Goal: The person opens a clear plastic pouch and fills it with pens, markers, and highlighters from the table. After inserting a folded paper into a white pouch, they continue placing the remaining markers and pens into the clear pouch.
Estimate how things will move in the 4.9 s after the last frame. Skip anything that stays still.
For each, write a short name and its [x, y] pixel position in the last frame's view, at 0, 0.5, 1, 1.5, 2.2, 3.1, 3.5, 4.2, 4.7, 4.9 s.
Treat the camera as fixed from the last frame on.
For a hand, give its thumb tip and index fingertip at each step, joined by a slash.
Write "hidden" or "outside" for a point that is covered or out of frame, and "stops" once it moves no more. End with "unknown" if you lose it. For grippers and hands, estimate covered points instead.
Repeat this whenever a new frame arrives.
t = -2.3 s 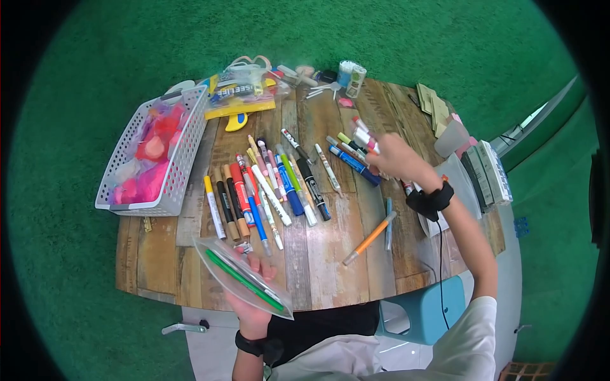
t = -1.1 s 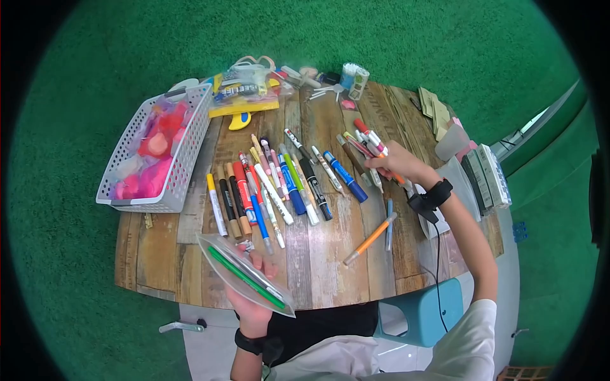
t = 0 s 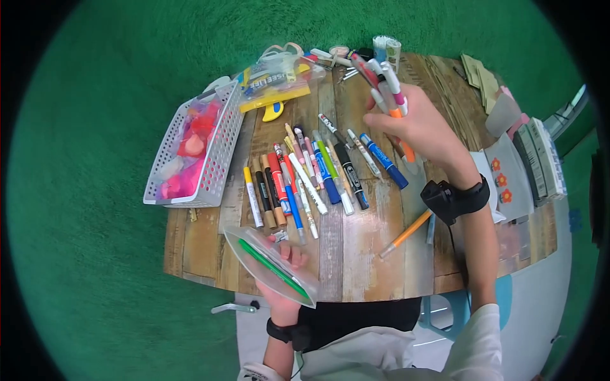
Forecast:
clear plastic pouch: [271, 266] [275, 264] [308, 259] [278, 250] [272, 242] [264, 251] [270, 249] [286, 251] [281, 261] [278, 268]
bunch of assorted pens: [387, 100] [387, 113] [353, 190] [310, 203] [287, 213] [297, 232] [288, 228] [290, 239] [291, 243] [281, 252]
orange highlighter with clear cap: [402, 138] [378, 160] [355, 237] [328, 233] [312, 230] [316, 247] [294, 237] [315, 258] [318, 261] hidden
left hand: [247, 253]/[274, 238] [249, 254]/[273, 237] [266, 261]/[279, 231] [242, 266]/[250, 228] [246, 255]/[252, 221] [257, 266]/[246, 234] [255, 262]/[250, 228] [266, 267]/[259, 233] [279, 261]/[238, 242] [250, 265]/[240, 249]
right hand: [367, 121]/[375, 113] [357, 109]/[356, 110] [319, 209]/[300, 191] [290, 234]/[287, 223] [287, 250]/[281, 207] [303, 261]/[303, 242] [283, 246]/[273, 205] [293, 241]/[298, 226] [291, 252]/[293, 236] [280, 263]/[288, 245]

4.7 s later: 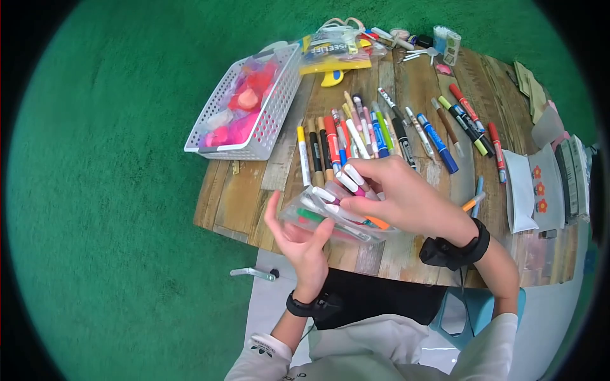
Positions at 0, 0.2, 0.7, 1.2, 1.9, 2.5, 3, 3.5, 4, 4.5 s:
clear plastic pouch: [334, 217] [329, 225] [325, 235] [322, 241] [333, 239] [336, 240] [335, 240] [338, 240] stops
bunch of assorted pens: [351, 198] [339, 206] [322, 223] [320, 230] [330, 229] [338, 219] [339, 226] [341, 223] [345, 227] [339, 228]
orange highlighter with clear cap: [376, 221] hidden hidden hidden hidden hidden hidden [346, 238] stops
left hand: [330, 219]/[288, 194] [298, 219]/[290, 201] [298, 221]/[295, 211] [302, 229]/[295, 225] [311, 222]/[304, 221] [314, 224]/[309, 221] stops
right hand: [351, 207]/[353, 192] [335, 218]/[347, 200] [326, 231]/[316, 213] [328, 237]/[324, 221] [345, 235]/[339, 217] [345, 227]/[348, 211] [341, 234]/[345, 222] [347, 233]/[349, 219] [357, 233]/[352, 222] [349, 234]/[350, 222]

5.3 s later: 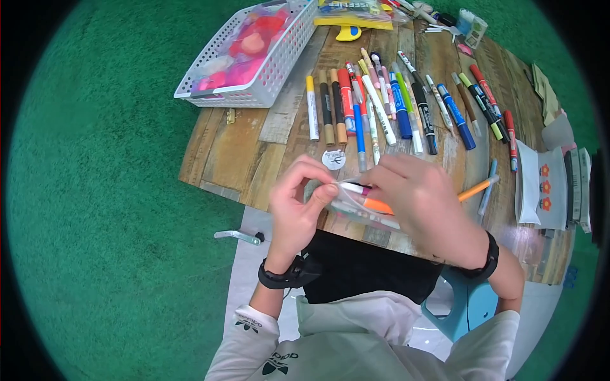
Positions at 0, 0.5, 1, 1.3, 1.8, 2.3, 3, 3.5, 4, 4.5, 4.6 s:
clear plastic pouch: [368, 206] [387, 209] [392, 204] [394, 208] [406, 208] [391, 196] [352, 185] [361, 186] [395, 192] [399, 198] [398, 198]
bunch of assorted pens: [370, 195] [387, 206] [391, 198] [395, 203] [408, 206] [393, 195] [352, 180] [360, 182] [399, 191] [404, 197] [400, 197]
orange highlighter with clear cap: [379, 206] [385, 216] [384, 205] [389, 206] [396, 212] [387, 201] [386, 187] [385, 178] [500, 90] [477, 153] [475, 158]
left hand: [338, 186]/[330, 183] [334, 180]/[325, 175] [344, 194]/[343, 173] [363, 213]/[372, 194] [365, 215]/[381, 205] [344, 205]/[348, 192] [346, 188]/[342, 164] [343, 180]/[337, 166] [368, 196]/[354, 167] [365, 183]/[365, 167] [365, 183]/[365, 167]
right hand: [384, 198]/[381, 187] [417, 221]/[426, 206] [415, 205]/[426, 198] [414, 199]/[425, 193] [420, 188]/[430, 184] [421, 180]/[427, 174] [387, 196]/[382, 185] [387, 193]/[384, 171] [505, 101]/[476, 85] [446, 171]/[444, 149] [431, 192]/[433, 174]

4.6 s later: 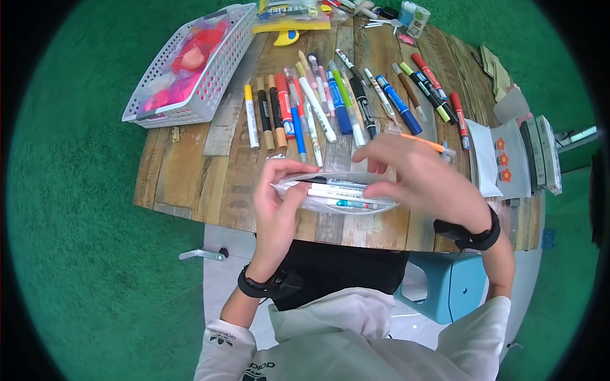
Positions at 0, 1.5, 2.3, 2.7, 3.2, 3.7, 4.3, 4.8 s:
clear plastic pouch: [341, 193] [287, 199] [277, 196] [280, 195] [276, 197] stops
bunch of assorted pens: [343, 192] [290, 203] [279, 198] stops
left hand: [305, 184]/[303, 168] [254, 185]/[285, 152] [244, 181]/[281, 151] [248, 177]/[289, 149] [243, 177]/[280, 150] [245, 178]/[280, 151] [245, 182]/[279, 153] [241, 180]/[281, 153]
right hand: [373, 182]/[373, 164] [375, 216]/[380, 210] [472, 118]/[471, 122] [466, 119]/[466, 119] [437, 123]/[438, 123] [334, 143]/[342, 135] [322, 159]/[339, 157] [328, 150]/[339, 149]

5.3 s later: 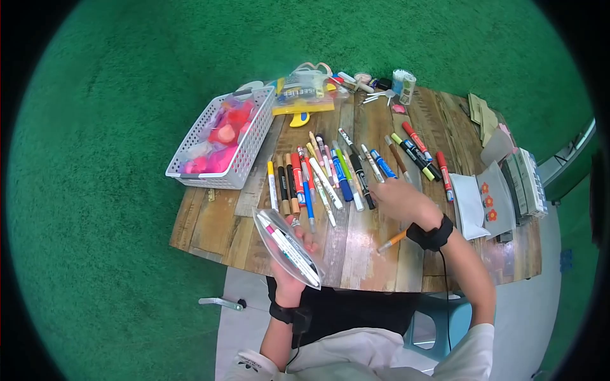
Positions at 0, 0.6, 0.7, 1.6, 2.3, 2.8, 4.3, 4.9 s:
bunch of assorted pens: [289, 249] [290, 249] [290, 250] [289, 251] [290, 252] [290, 250] [291, 251] [285, 230]
tan pen: [353, 175] [353, 175] [353, 175] [351, 169] [380, 131] [356, 139] [319, 179] [296, 215]
slim white patterned pen: [324, 200] [324, 200] [324, 200] [324, 200] [324, 200] [324, 200] [321, 189] [303, 226]
right hand: [378, 198]/[380, 198] [365, 190]/[360, 187] [364, 189]/[361, 187] [362, 187]/[365, 184] [386, 140]/[394, 144] [361, 143]/[371, 145] [323, 199]/[330, 193] [303, 235]/[307, 223]

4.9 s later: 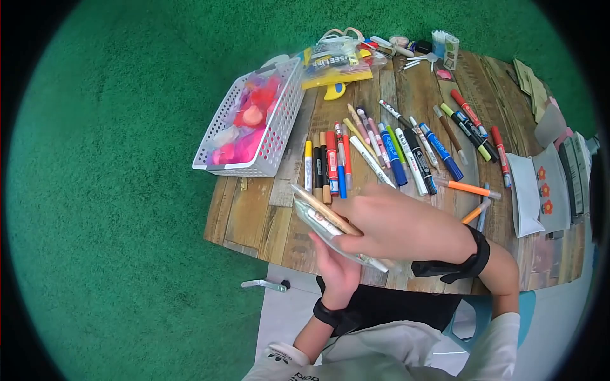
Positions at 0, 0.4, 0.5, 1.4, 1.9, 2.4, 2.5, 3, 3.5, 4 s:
clear plastic pouch: [329, 233] [338, 232] [338, 231] [337, 230] [335, 230] [339, 234] [339, 232] [343, 230] [343, 232] [338, 231]
bunch of assorted pens: [324, 225] [332, 226] [332, 226] [330, 225] [329, 225] [334, 234] [334, 231] [338, 231] [338, 238] [334, 238]
tan pen: [334, 218] [330, 199] [330, 191] [333, 213] [331, 216] [329, 219] [328, 216] [339, 223] [344, 234] [339, 233]
slim white patterned pen: [341, 236] [334, 211] [335, 209] hidden hidden hidden hidden hidden [352, 230] [345, 229]
right hand: [342, 242]/[348, 224] [345, 224]/[348, 200] [348, 221]/[353, 196] [354, 236]/[358, 216] [355, 239]/[358, 221] [354, 232]/[355, 220] [349, 229]/[350, 216] [346, 229]/[349, 212] [356, 209]/[365, 197] [372, 129]/[378, 123]

